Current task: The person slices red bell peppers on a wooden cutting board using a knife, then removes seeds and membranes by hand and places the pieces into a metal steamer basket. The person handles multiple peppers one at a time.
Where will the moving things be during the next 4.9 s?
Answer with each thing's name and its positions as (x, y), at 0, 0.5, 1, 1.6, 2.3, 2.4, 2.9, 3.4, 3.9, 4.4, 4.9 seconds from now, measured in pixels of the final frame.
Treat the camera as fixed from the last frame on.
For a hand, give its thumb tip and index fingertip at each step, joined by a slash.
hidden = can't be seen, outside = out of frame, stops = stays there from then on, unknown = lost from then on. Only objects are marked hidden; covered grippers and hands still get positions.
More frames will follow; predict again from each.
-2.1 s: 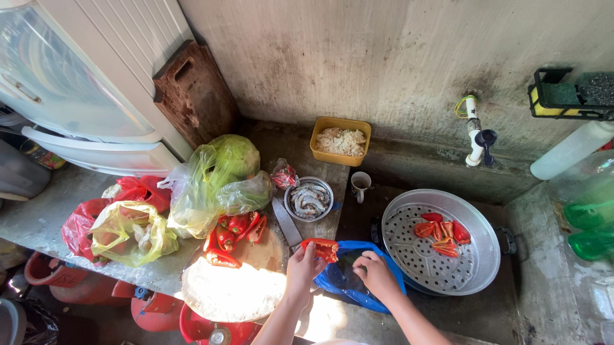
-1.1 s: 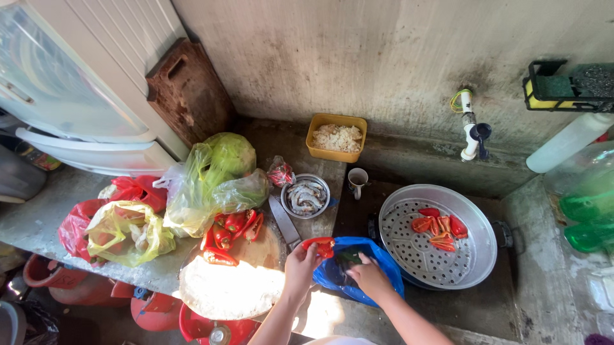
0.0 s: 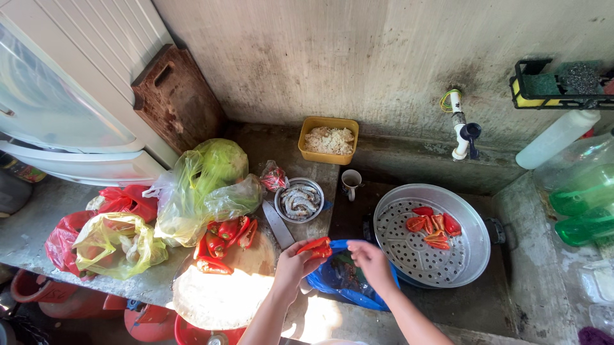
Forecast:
red bell pepper half: (316, 248) (341, 227) (338, 269) (426, 247) stops
red bell pepper half: (214, 265) (214, 265) (214, 265) (210, 271) (292, 252) (307, 251) (317, 247) (319, 250) (313, 251) (317, 253) (327, 239)
left hand: (310, 252)/(315, 242) (327, 265)/(332, 231) (326, 266)/(332, 251) (212, 266)/(200, 268) (294, 254)/(291, 236) (303, 251)/(305, 242) (312, 253)/(307, 251) (312, 249)/(309, 251) (306, 241)/(305, 241) (311, 247)/(308, 250) (322, 243)/(318, 237)
right hand: (355, 252)/(351, 249) (370, 235)/(345, 236) (342, 260)/(331, 255) (369, 245)/(362, 241) (302, 262)/(295, 246) (319, 251)/(307, 241) (319, 251)/(324, 245) (329, 245)/(330, 243) (333, 257)/(335, 263) (343, 256)/(342, 260) (350, 239)/(339, 237)

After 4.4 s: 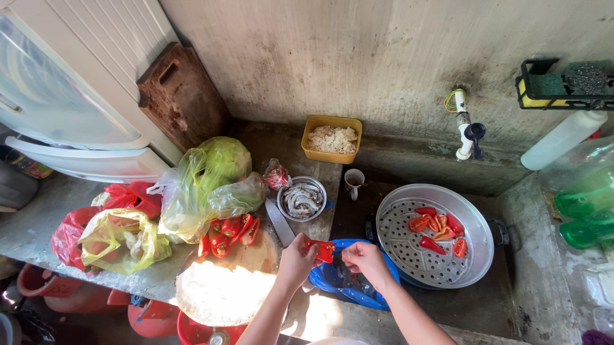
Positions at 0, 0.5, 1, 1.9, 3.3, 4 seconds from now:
red bell pepper half: (321, 250) (332, 236) (334, 237) (314, 240) (324, 249) (317, 246)
left hand: (316, 245)/(312, 247) (328, 240)/(324, 234) (330, 242)/(325, 237) (308, 238)/(305, 242) (313, 243)/(316, 246) (308, 240)/(310, 245)
right hand: (347, 254)/(346, 258) (355, 237)/(344, 234) (344, 235)/(340, 238) (349, 269)/(356, 278) (343, 244)/(339, 247) (353, 250)/(347, 252)

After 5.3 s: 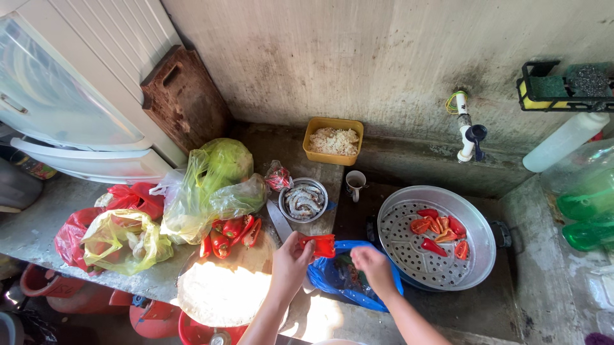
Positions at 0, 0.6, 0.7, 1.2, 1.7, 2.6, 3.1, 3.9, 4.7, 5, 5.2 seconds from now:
red bell pepper half: (319, 246) (327, 250) (328, 251) (319, 248) (333, 238) (333, 256) (332, 254) (335, 251) (327, 260) (327, 260) (331, 256)
left hand: (313, 241)/(310, 245) (323, 249)/(319, 246) (324, 250)/(320, 247) (310, 242)/(311, 246) (325, 241)/(324, 239) (326, 238)/(331, 238) (323, 238)/(331, 236) (322, 240)/(329, 241) (323, 248)/(325, 248) stops
right hand: (356, 256)/(354, 258) (330, 247)/(329, 249) (332, 246)/(330, 249) (358, 248)/(351, 250) (341, 238)/(338, 231) (343, 234)/(337, 235) (346, 233)/(338, 233) (349, 229)/(340, 233) (330, 248)/(335, 240) (335, 247)/(340, 243) (346, 243)/(347, 242)

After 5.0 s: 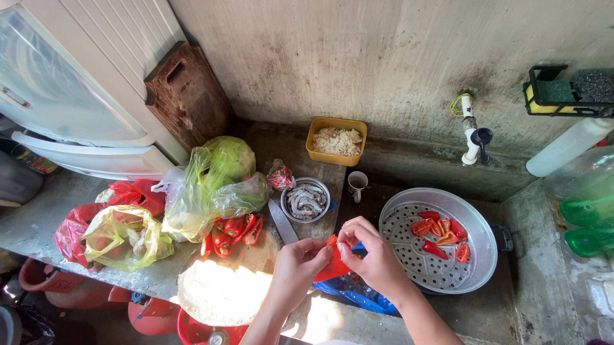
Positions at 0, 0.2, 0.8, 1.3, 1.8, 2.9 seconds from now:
red bell pepper half: (332, 261) (335, 257) (311, 252) (321, 250) stops
left hand: (329, 249)/(330, 249) (325, 250)/(326, 251) (301, 246)/(300, 244) (313, 252)/(312, 239) (316, 249)/(317, 240) (315, 248)/(318, 237)
right hand: (340, 248)/(345, 244) (351, 244)/(352, 243) (360, 276)/(356, 256) (340, 245)/(334, 247) (346, 245)/(339, 247) (347, 244)/(338, 241)

